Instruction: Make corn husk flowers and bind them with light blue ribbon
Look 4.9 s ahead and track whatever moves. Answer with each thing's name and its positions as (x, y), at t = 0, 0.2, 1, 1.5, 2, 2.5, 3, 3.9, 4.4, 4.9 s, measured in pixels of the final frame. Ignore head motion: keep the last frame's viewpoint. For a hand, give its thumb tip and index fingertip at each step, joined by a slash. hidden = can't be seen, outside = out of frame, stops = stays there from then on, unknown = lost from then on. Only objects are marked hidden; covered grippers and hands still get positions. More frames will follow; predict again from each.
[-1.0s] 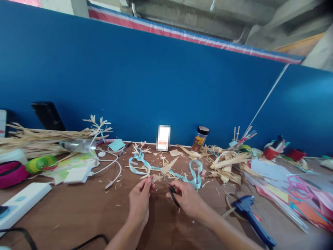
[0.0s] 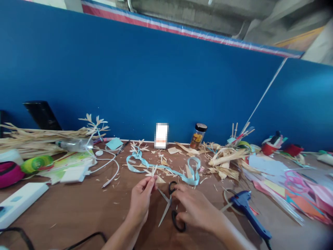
small corn husk flower: (152, 173) (155, 174) (159, 177) (159, 176) (162, 178) stops
left hand: (155, 178)/(157, 177) (158, 180)/(160, 179) (163, 183)/(164, 180) (163, 183)/(164, 179) (164, 185)/(166, 183) (165, 186)/(168, 187) (164, 185)/(164, 185) stops

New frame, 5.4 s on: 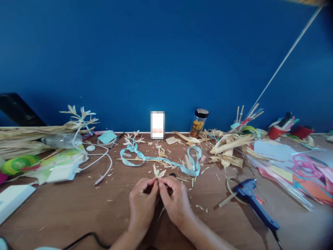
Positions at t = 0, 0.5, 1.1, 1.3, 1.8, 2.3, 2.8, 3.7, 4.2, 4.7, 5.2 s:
left hand: (159, 183)/(160, 182) (161, 183)/(164, 175) (163, 184)/(165, 176) (162, 182)/(163, 178) (160, 181)/(162, 180) (159, 180)/(160, 179) stops
right hand: (162, 183)/(156, 182) (164, 181)/(159, 179) stops

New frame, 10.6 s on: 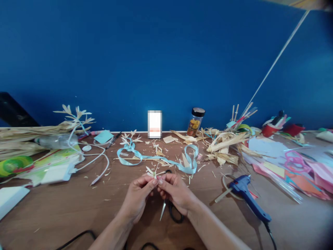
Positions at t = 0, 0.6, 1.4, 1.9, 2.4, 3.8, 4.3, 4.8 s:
small corn husk flower: (153, 174) (153, 172) (145, 168) (151, 172) (148, 168) (141, 165) (140, 165) (148, 165)
left hand: (157, 181)/(158, 184) (157, 179)/(158, 181) (151, 175)/(152, 173) (156, 179)/(158, 181) (153, 176)/(153, 175) (147, 172)/(148, 171) (145, 171)/(147, 168) (152, 174)/(150, 169)
right hand: (159, 180)/(158, 186) (158, 180)/(157, 183) (173, 165)/(172, 175) (155, 185)/(152, 181) (170, 168)/(169, 169) (168, 167)/(166, 166) (157, 179)/(156, 176) (164, 173)/(161, 173)

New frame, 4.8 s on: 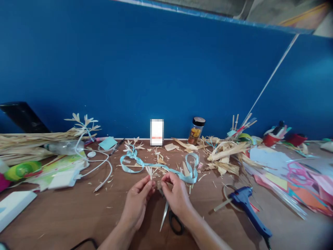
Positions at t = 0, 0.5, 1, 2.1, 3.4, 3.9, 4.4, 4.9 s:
small corn husk flower: (150, 173) (155, 178) (158, 178) (157, 178) (157, 178) (157, 178) (153, 178) (154, 178)
left hand: (154, 182)/(152, 177) (156, 185)/(155, 182) (159, 186)/(156, 181) (159, 185)/(157, 183) stops
right hand: (165, 182)/(162, 182) (165, 180)/(164, 179) (163, 182)/(164, 178) (162, 182)/(163, 179) (162, 184)/(160, 185) (161, 183)/(160, 187) (157, 186)/(155, 185) (161, 182)/(159, 183)

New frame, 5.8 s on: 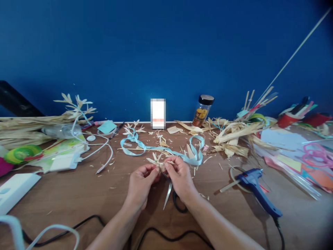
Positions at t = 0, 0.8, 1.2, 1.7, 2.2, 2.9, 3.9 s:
right hand: (166, 163)/(165, 163) (163, 166)/(165, 161) stops

